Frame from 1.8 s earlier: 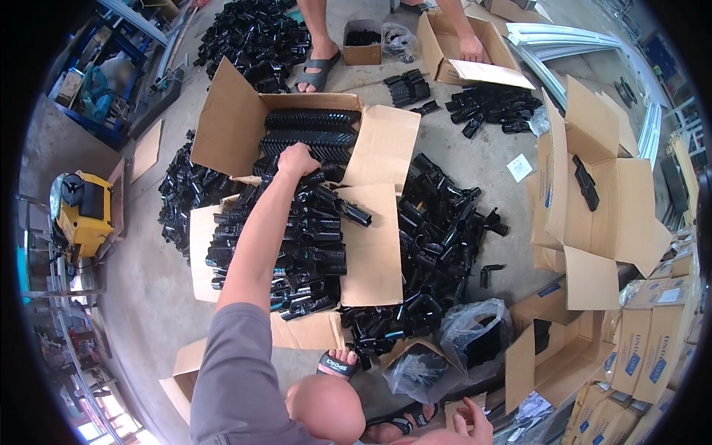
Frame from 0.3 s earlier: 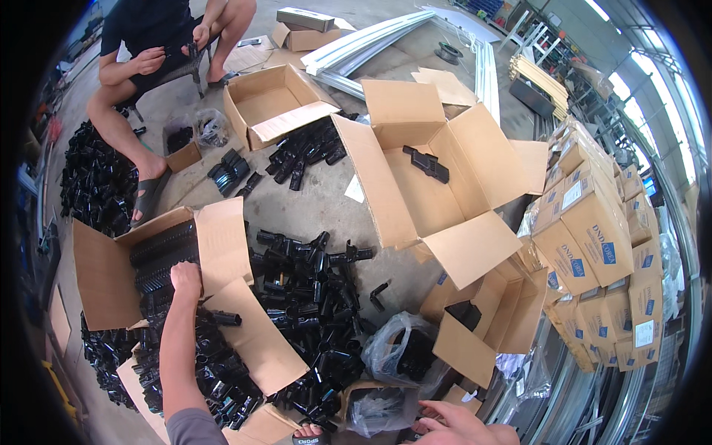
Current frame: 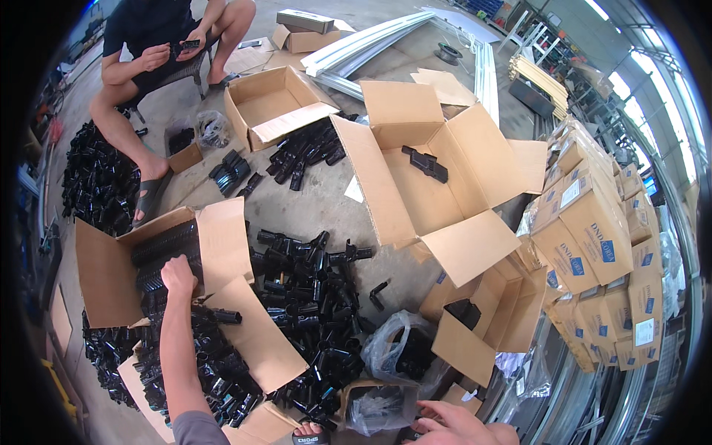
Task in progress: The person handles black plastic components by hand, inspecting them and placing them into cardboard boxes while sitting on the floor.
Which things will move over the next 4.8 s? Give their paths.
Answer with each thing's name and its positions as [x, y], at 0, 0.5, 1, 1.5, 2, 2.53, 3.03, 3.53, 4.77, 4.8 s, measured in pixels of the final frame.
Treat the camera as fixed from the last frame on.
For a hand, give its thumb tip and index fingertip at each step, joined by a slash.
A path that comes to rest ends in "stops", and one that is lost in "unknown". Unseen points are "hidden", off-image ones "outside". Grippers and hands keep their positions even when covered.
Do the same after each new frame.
stack of black brackets: [181, 285] [226, 250] [381, 298] [386, 293] stops
left hand: [186, 276]/[183, 268] [223, 262]/[215, 235] [375, 290]/[376, 278] [249, 254]/[232, 241] [179, 319]/[168, 298] [181, 321]/[169, 308] [250, 412]/[252, 408] [262, 432]/[277, 433] outside outside
right hand: [424, 423]/[425, 402] [424, 436]/[424, 415] outside/[432, 423] [448, 436]/[443, 408] [434, 432]/[428, 409] [425, 436]/[421, 414] outside/[424, 429] outside outside outside

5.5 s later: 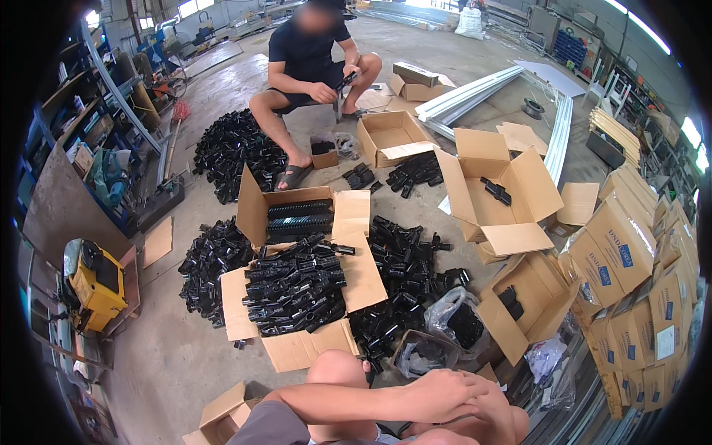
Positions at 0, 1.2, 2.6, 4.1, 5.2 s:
black T-shaped clamp joint: hidden [516, 311] [467, 277] [491, 326] [515, 357]
left hand: [477, 408]/[488, 388] [445, 412]/[455, 399] [441, 410]/[448, 394] [498, 324]/[500, 329] [501, 362]/[503, 361]
right hand: [457, 392]/[460, 371] [521, 312]/[523, 313] [459, 276]/[458, 273] [509, 310]/[497, 306] [536, 367]/[532, 346]

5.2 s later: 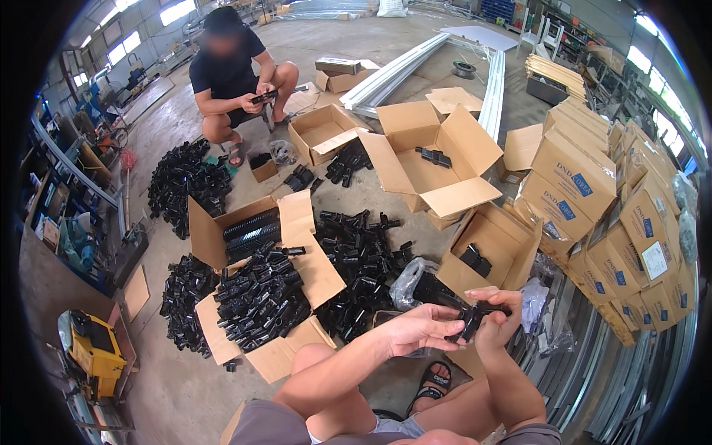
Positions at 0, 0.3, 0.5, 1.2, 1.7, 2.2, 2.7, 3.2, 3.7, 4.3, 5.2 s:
black T-shaped clamp joint: [475, 316] [475, 313] [456, 294] [450, 287] [450, 289] [449, 294] [444, 292] [393, 266] [399, 273] [401, 269] [382, 259]
left hand: [462, 324]/[468, 322] [463, 316]/[471, 316] [460, 313]/[462, 306] [452, 309]/[451, 296] [452, 314]/[452, 300] [449, 320]/[451, 302] [447, 314]/[446, 299] [386, 283]/[382, 265] [390, 285]/[387, 272] [394, 283]/[392, 266] [381, 278]/[367, 253]
right hand: [495, 322]/[490, 301] [494, 315]/[490, 294] [485, 288]/[480, 284] [474, 292]/[481, 266] [477, 294]/[479, 271] [472, 298]/[471, 280] [469, 295]/[467, 279] [444, 304]/[442, 307] [425, 292]/[430, 291] [428, 295]/[431, 296] [414, 271]/[420, 258]

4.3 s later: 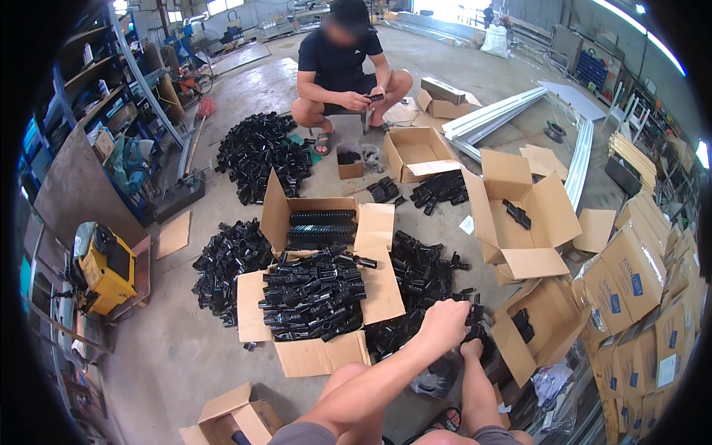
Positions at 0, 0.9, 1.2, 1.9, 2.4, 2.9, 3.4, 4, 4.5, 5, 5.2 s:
black T-shaped clamp joint: [472, 316] [461, 301] [470, 308] [468, 310] [477, 315] [475, 303] [454, 277] [456, 267] [457, 262] [492, 291] [506, 312]
left hand: [461, 327]/[464, 310] [452, 318]/[449, 292] [455, 324]/[455, 300] [454, 322]/[453, 300] [464, 336]/[462, 311] [477, 320]/[471, 306] [443, 276]/[446, 272] [453, 272]/[450, 271] [452, 272]/[450, 271] [488, 306]/[479, 294] [503, 330]/[495, 315]
right hand: [467, 342]/[469, 343] [492, 324]/[501, 314] [469, 319]/[469, 314] [468, 322]/[465, 316] [478, 337]/[474, 325] [523, 332]/[521, 324] [468, 333]/[469, 338] [435, 369]/[434, 370] [435, 367]/[437, 364] [505, 306]/[509, 296] [515, 323]/[519, 313]

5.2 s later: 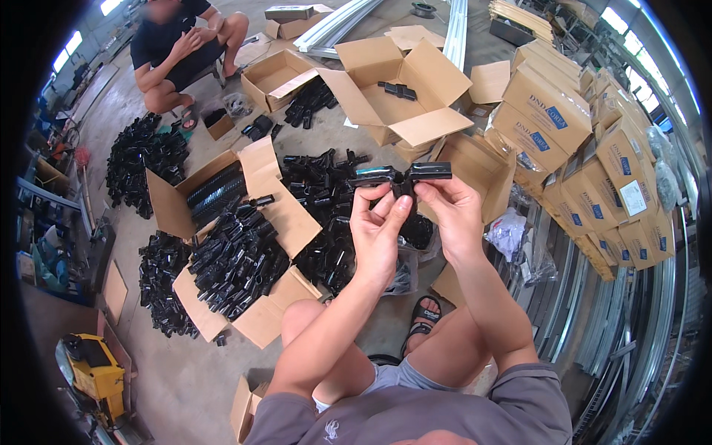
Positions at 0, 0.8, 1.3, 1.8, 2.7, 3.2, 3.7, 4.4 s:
black T-shaped clamp joint: [400, 180] [415, 192] [419, 193] [420, 197] [422, 201] [422, 202] [425, 202] [414, 203]
left hand: [406, 200]/[389, 188] [419, 213]/[400, 202] [422, 217]/[403, 205] [422, 219]/[405, 206] [425, 224]/[407, 210] [426, 224]/[410, 211] [426, 226]/[409, 212] [418, 225]/[399, 213]
right hand: [418, 187]/[417, 176] [430, 203]/[430, 194] [435, 207]/[434, 197] [435, 210]/[435, 196] [434, 215]/[438, 201] [434, 218]/[437, 207] [436, 216]/[439, 205] [429, 217]/[431, 208]

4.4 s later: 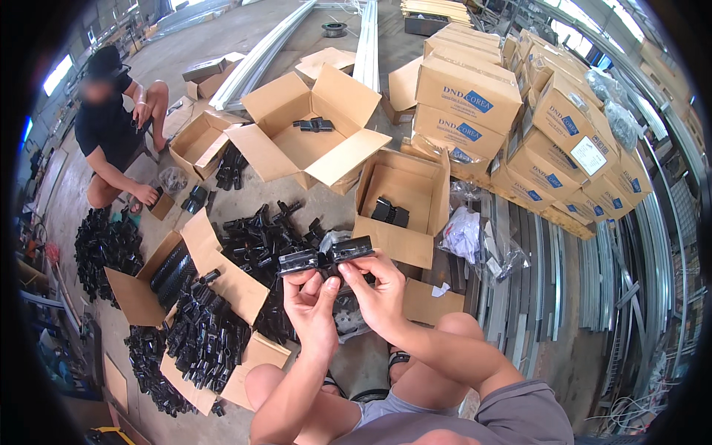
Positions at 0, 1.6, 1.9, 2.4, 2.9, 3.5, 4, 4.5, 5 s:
black T-shaped clamp joint: [326, 259] [344, 254] [345, 254] [351, 255] [359, 274] [357, 274] [352, 272] [351, 280] [325, 276]
left hand: [336, 280]/[313, 274] [350, 277]/[332, 270] [353, 276]/[336, 266] [357, 277]/[340, 265] [373, 289]/[359, 267] [372, 291]/[365, 272] [367, 291]/[362, 270] [365, 291]/[363, 272] [339, 276]/[337, 277]
right hand: [344, 269]/[344, 259] [362, 265]/[359, 252] [366, 262]/[363, 250] [369, 261]/[367, 249] [370, 266]/[375, 238] [370, 266]/[374, 241] [395, 256]/[395, 234] [369, 271]/[366, 254] [387, 253]/[371, 242]

